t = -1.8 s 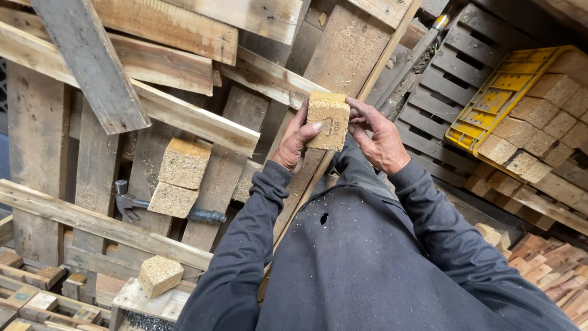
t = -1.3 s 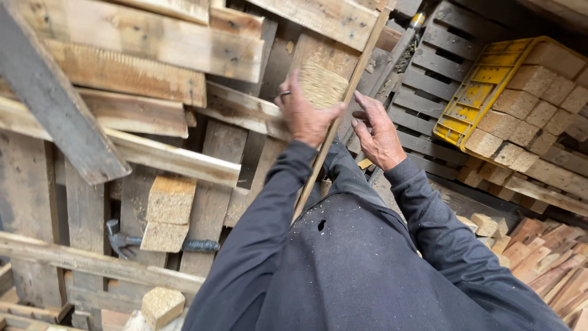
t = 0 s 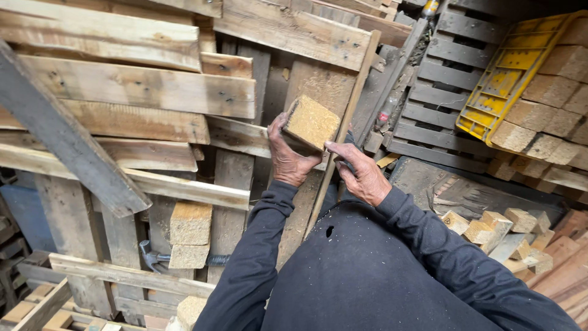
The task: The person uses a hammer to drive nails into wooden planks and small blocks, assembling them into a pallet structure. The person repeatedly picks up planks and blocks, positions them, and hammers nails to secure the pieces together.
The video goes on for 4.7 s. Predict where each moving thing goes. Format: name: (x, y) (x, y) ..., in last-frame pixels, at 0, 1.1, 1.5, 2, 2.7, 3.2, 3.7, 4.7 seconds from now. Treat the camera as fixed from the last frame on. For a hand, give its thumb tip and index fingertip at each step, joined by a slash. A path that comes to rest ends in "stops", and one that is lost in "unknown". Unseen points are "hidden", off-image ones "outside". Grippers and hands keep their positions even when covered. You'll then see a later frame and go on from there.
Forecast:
pressed wood chip block: (311, 124) (321, 135) (323, 131) (320, 130) (327, 121) (324, 113) (328, 112) (325, 117)
left hand: (325, 150)/(283, 118) (295, 147)/(322, 129) (295, 130)/(303, 119) (292, 130)/(300, 118) (300, 121)/(307, 109) (298, 119)/(307, 114) (310, 133)/(303, 104) (328, 147)/(299, 119)
right hand: (343, 165)/(329, 141) (346, 130)/(338, 107) (341, 144)/(349, 108) (339, 144)/(347, 107) (352, 121)/(353, 107) (345, 118)/(350, 117) (370, 128)/(355, 97) (343, 134)/(349, 97)

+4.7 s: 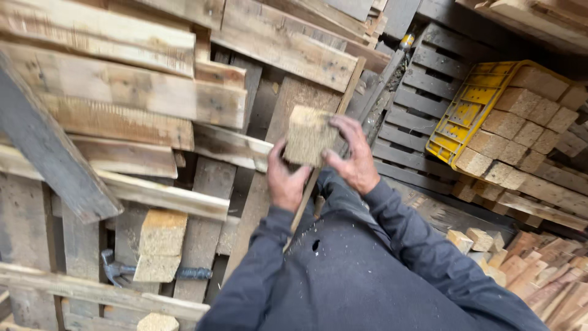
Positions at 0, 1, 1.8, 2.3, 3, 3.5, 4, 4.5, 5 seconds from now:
pressed wood chip block: (310, 136) (309, 101) stops
pressed wood chip block: (163, 233) (163, 233) (145, 225) (194, 248) (280, 177) (276, 184) (262, 180) (278, 172) (278, 172)
pressed wood chip block: (156, 267) (156, 267) (154, 234) (163, 224) (260, 235) (255, 232) (255, 232) (255, 232) (252, 217)
left hand: (310, 164)/(284, 135) (308, 151)/(286, 125) (187, 240)/(128, 245) (183, 235)/(122, 240) (267, 257)/(225, 251) (294, 203)/(251, 188) (273, 201)/(242, 175) (300, 218)/(258, 202) (255, 264)/(240, 255)
right hand: (325, 153)/(332, 119) (340, 144)/(347, 123) (183, 215)/(127, 219) (197, 258)/(204, 222) (282, 196)/(281, 152) (364, 195)/(368, 182) (360, 237)/(362, 224) (322, 236)/(321, 223) (255, 242)/(255, 231)

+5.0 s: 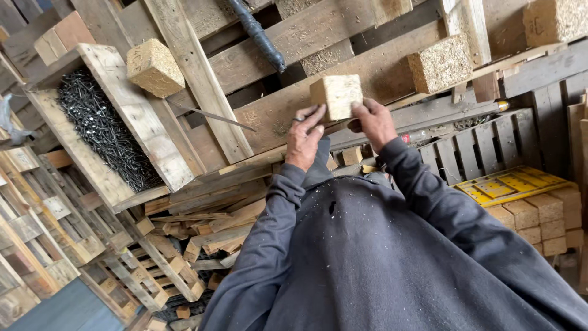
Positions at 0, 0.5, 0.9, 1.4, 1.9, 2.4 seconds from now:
pressed wood chip block: (336, 97) (349, 92) (344, 100) (339, 110) (346, 101) (349, 92)
left hand: (321, 125)/(323, 102) (340, 114)/(337, 84) (332, 116)/(319, 85) (327, 129)/(318, 109) (333, 130)/(329, 112) (330, 100)/(326, 87)
right hand: (352, 103)/(350, 99) (374, 93)/(361, 97) (367, 99)/(358, 91) (357, 93)/(351, 81) (353, 88)/(354, 65) (355, 92)/(364, 71)

